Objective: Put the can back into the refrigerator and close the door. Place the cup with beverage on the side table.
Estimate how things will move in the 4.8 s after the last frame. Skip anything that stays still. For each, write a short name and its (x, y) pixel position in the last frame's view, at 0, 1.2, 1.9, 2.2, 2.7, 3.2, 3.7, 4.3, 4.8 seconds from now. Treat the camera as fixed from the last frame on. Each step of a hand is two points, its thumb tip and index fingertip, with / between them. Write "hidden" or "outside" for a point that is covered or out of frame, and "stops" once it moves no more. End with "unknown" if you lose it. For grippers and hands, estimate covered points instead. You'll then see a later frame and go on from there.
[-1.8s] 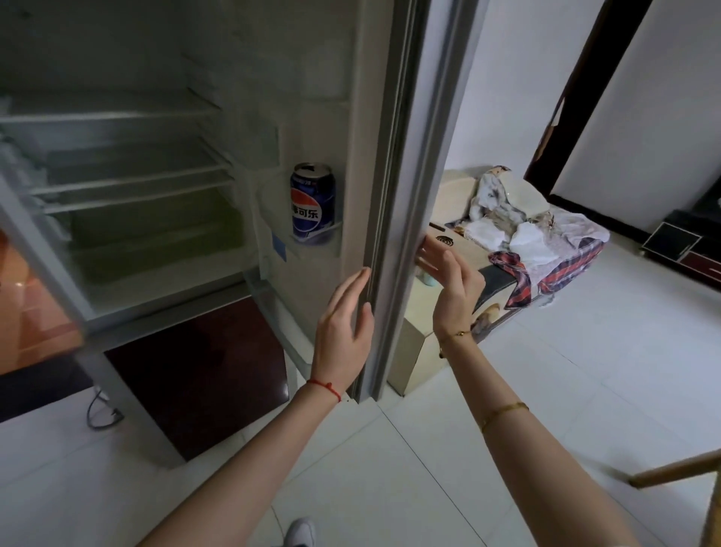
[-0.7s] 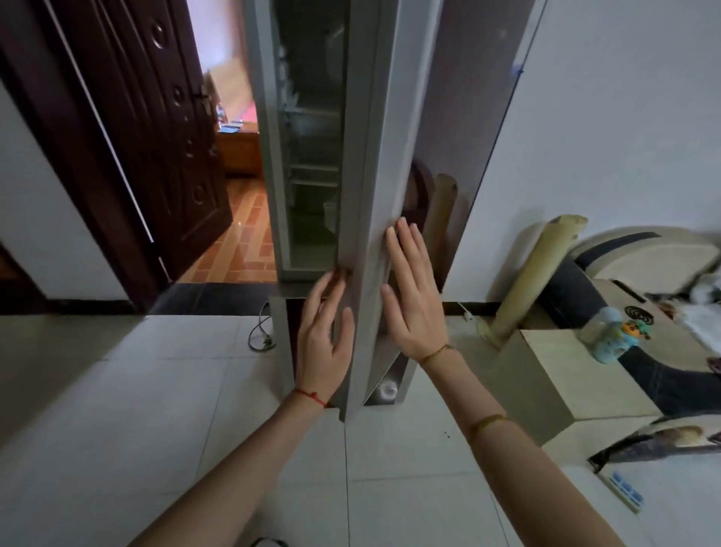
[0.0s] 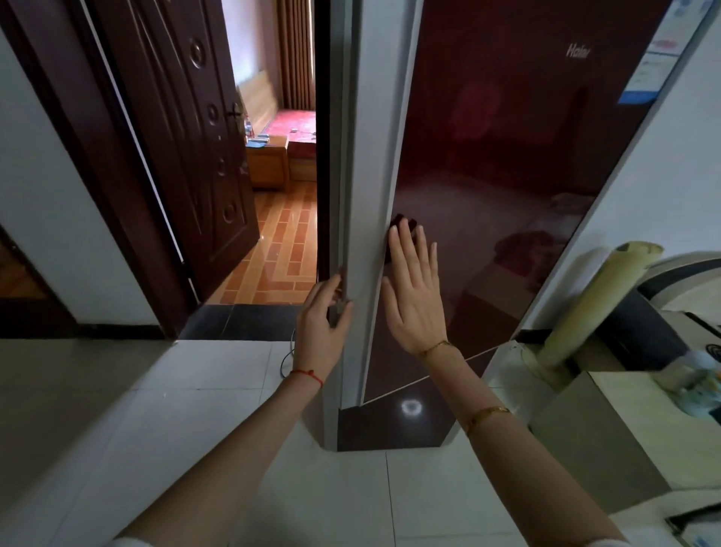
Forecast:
dark red upper refrigerator door: (496, 175) (415, 128) (430, 175) (430, 175) (430, 175) (430, 175) hidden hidden hidden
left hand: (352, 303)/(342, 274) (335, 265)/(318, 222) (332, 293)/(331, 256) (372, 325)/(383, 291) (509, 429)/(536, 397) outside unknown
right hand: (388, 272)/(399, 229) (352, 214)/(359, 181) (388, 295)/(405, 265) (457, 357)/(476, 324) outside outside unknown

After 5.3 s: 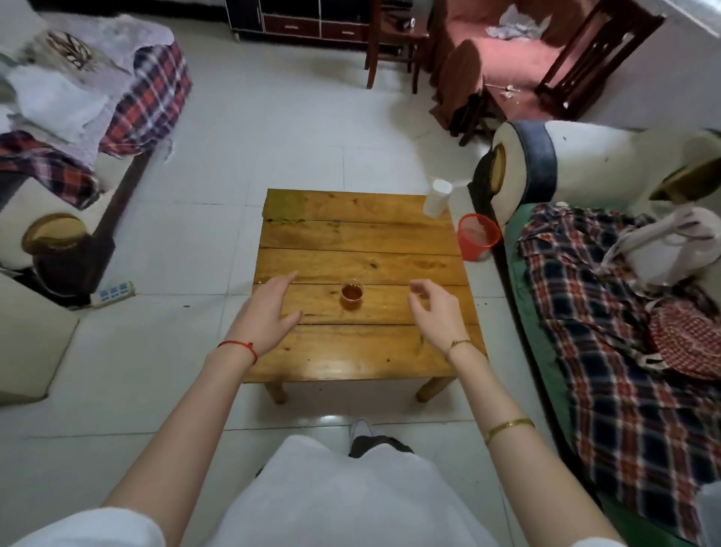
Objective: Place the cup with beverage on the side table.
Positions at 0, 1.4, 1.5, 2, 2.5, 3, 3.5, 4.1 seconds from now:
clear plastic cup of brown drink: (351, 294) (351, 295) (352, 293) (355, 287) (356, 270) (327, 293) (229, 337) outside
left hand: (304, 309)/(295, 270) (360, 305)/(347, 286) (360, 301)/(349, 286) (362, 293)/(351, 279) (365, 281)/(351, 259) (342, 307)/(318, 281) (249, 348)/(211, 328) outside
right hand: (411, 294)/(410, 282) (373, 304)/(365, 301) (372, 304)/(363, 300) (370, 298)/(362, 298) (373, 282)/(362, 286) (356, 298)/(341, 302) (261, 330)/(250, 340) (4, 422)/outside

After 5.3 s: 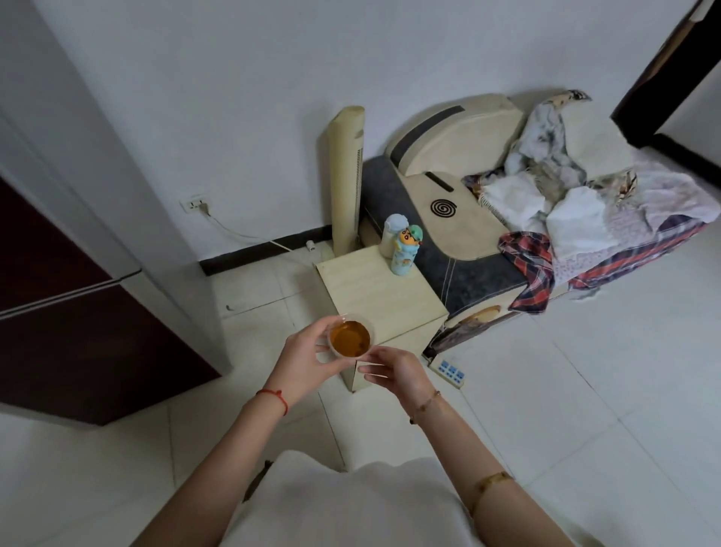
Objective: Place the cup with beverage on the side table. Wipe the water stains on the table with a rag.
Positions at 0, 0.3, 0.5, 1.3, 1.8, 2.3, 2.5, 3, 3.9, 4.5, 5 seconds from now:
clear plastic cup of brown drink: (350, 338) (357, 281) (357, 254) (361, 219) (378, 242) (375, 279) (374, 282) (371, 285) (368, 273) (368, 273) hidden
left hand: (356, 361)/(345, 320) (356, 301)/(355, 266) (353, 271)/(360, 241) (354, 228)/(369, 211) (372, 249)/(385, 236) (370, 285)/(380, 274) (370, 289)/(379, 278) (367, 292)/(377, 281) (370, 220)/(388, 211) (394, 230)/(418, 229) (430, 339)/(462, 343)
right hand: (379, 358)/(362, 356) (380, 306)/(365, 302) (375, 279)/(364, 275) (368, 246)/(364, 242) (381, 266)/(379, 262) (377, 297)/(376, 292) (373, 303)/(373, 300) (370, 304)/(372, 301) (397, 247)/(418, 249) (419, 290)/(441, 302) (431, 462)/(457, 485)

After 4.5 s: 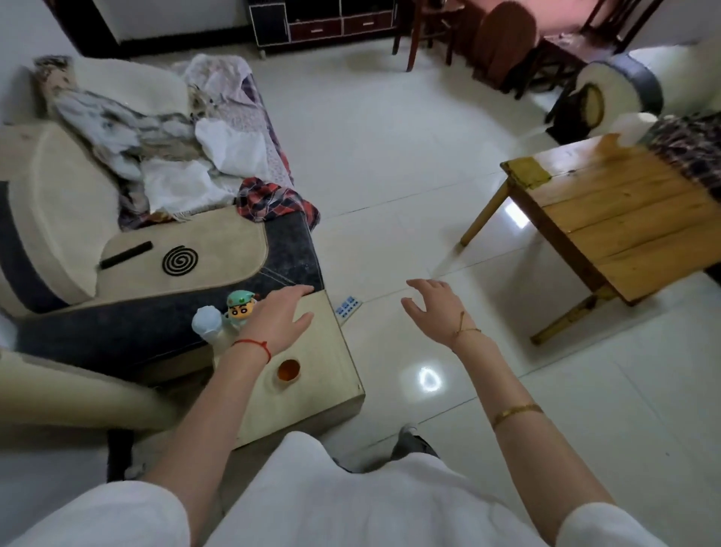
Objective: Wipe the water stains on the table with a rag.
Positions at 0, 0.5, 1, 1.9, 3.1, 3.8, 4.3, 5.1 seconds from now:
left hand: (312, 313)/(312, 284) (476, 296)/(473, 269) (695, 291)/(690, 263) outside outside (669, 158)/(657, 159) (557, 168)/(549, 172) (523, 177)/(517, 182)
right hand: (405, 298)/(411, 281) (579, 316)/(577, 301) outside outside outside (704, 130)/(694, 136) (583, 154)/(585, 158) (544, 171)/(546, 172)

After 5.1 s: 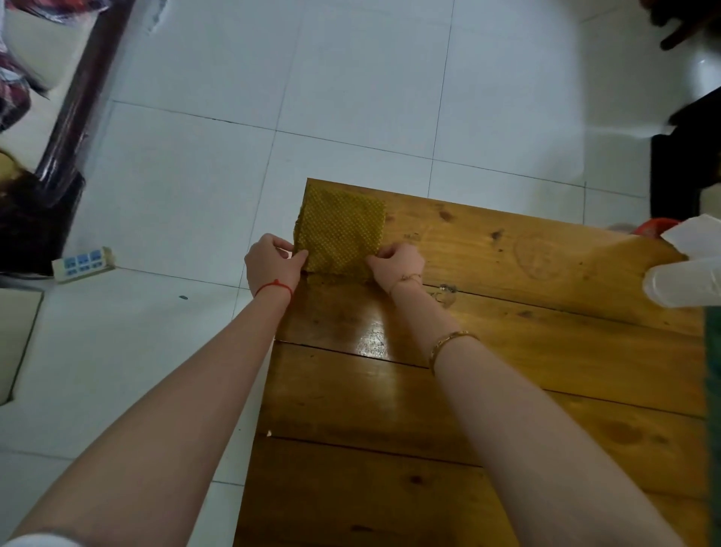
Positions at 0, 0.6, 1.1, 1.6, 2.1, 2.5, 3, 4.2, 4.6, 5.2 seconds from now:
olive-yellow rag: (340, 231) (370, 283) (449, 390) (613, 540) outside outside outside outside (576, 507) (530, 491)
left hand: (305, 245)/(290, 247) (343, 284)/(330, 277) (433, 407)/(426, 373) outside/(515, 525) outside outside/(439, 545) outside/(443, 520) (444, 515)/(441, 475) stops
right hand: (372, 258)/(374, 262) (395, 285)/(401, 283) (485, 385)/(485, 371) outside/(654, 527) outside outside outside outside/(662, 543) (552, 506)/(580, 474) (509, 497)/(524, 459)

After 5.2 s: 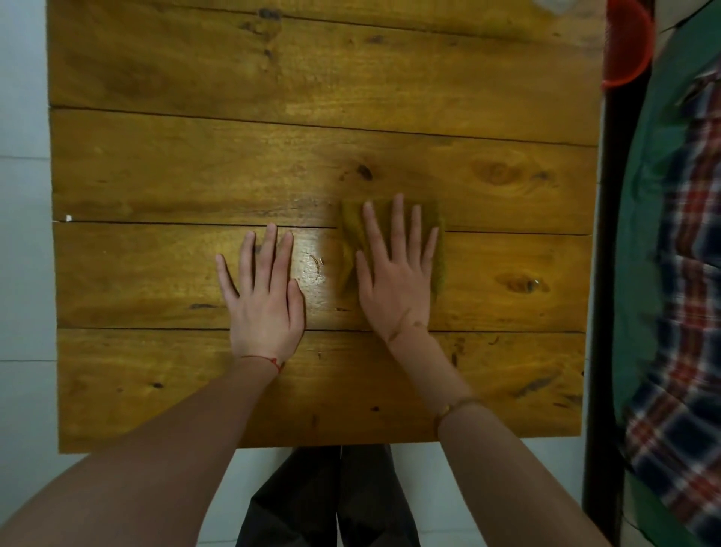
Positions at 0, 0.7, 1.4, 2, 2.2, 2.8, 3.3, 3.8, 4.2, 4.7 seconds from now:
olive-yellow rag: (391, 246) (427, 236) (420, 209) (351, 147) (346, 169) (396, 127) (385, 164) (383, 182) (438, 235) (429, 268)
left hand: (291, 279)/(282, 234) (288, 279)/(277, 233) (261, 248)/(250, 203) (258, 219)/(250, 172) (259, 220)/(250, 172) (260, 222)/(251, 173) (258, 221)/(251, 172) (260, 220)/(251, 172) (257, 227)/(247, 182) (272, 296)/(261, 251)
right hand: (363, 251)/(377, 208) (405, 241)/(416, 198) (391, 206)/(407, 164) (324, 152)/(330, 106) (334, 175)/(330, 126) (378, 129)/(391, 87) (388, 162)/(396, 123) (347, 185)/(360, 143) (404, 230)/(425, 190) (398, 271)/(411, 228)

